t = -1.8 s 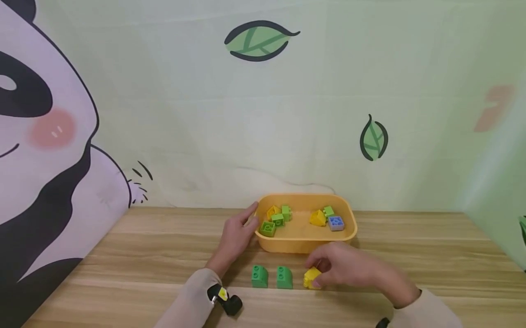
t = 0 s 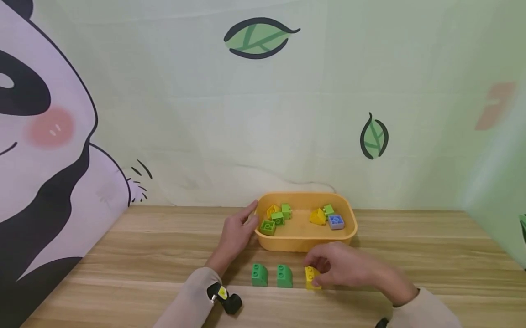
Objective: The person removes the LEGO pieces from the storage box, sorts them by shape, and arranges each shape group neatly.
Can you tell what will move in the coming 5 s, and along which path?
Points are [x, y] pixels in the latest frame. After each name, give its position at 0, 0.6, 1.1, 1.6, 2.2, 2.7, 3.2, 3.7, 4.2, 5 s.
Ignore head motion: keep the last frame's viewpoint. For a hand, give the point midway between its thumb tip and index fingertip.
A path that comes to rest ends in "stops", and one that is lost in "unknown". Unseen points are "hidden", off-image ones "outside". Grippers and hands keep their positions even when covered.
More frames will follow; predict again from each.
right hand: [301, 269] [300, 267] [300, 267] [300, 260] [303, 231] [310, 212] [310, 208] [311, 210] [310, 212] [310, 215]

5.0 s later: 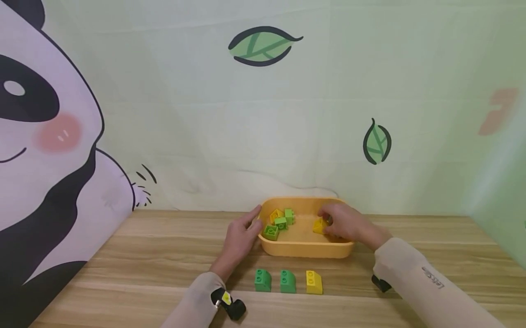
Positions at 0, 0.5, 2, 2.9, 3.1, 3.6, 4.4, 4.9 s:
yellow sloped brick: [320, 225] [315, 219] [334, 229] [341, 237] [343, 241] [347, 253] [348, 273] [345, 282]
right hand: [313, 220] [311, 214] [325, 221] [332, 228] [333, 231] [333, 242] [334, 262] [330, 272]

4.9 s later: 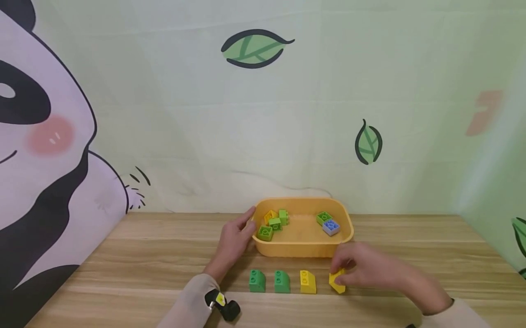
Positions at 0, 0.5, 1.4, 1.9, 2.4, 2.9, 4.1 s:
right hand: [323, 271] [317, 276] [314, 275] [322, 274] [322, 272] [319, 263] [287, 211]

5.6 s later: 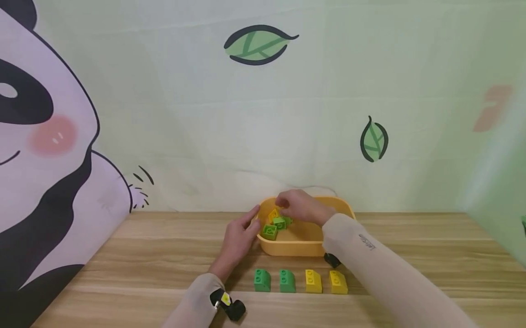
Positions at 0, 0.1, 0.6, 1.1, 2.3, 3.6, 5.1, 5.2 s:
yellow sloped brick: [274, 215] [274, 215] [273, 216] [273, 218] [275, 208] [304, 225] [338, 256] [342, 257]
right hand: [274, 206] [273, 206] [273, 210] [271, 212] [270, 201] [293, 221] [326, 251] [329, 252]

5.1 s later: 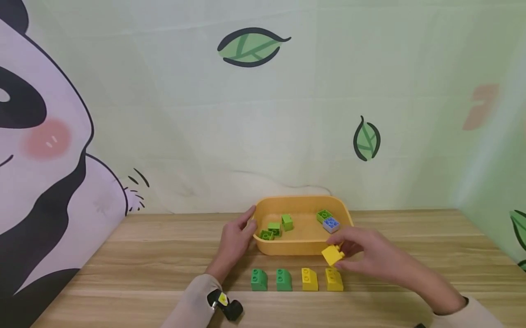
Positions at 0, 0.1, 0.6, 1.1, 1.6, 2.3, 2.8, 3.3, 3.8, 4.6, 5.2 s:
yellow sloped brick: [333, 254] [336, 255] [350, 265] [351, 270] [355, 275] [357, 279] stops
right hand: [321, 249] [324, 250] [334, 256] [338, 262] [343, 267] [343, 270] [343, 270] [343, 266] [326, 249] [290, 215] [281, 212]

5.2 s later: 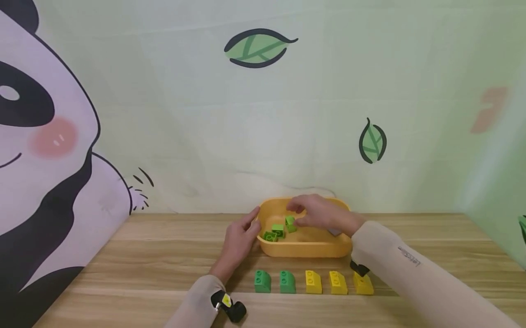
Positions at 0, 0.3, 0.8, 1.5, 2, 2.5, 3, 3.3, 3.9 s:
light green brick: [291, 224] [291, 224] [291, 224] [291, 218] [294, 216] [298, 219] [294, 230] [287, 242] [279, 262]
right hand: [285, 213] [283, 215] [285, 220] [285, 214] [289, 211] [291, 215] [285, 224] [280, 235] [271, 255]

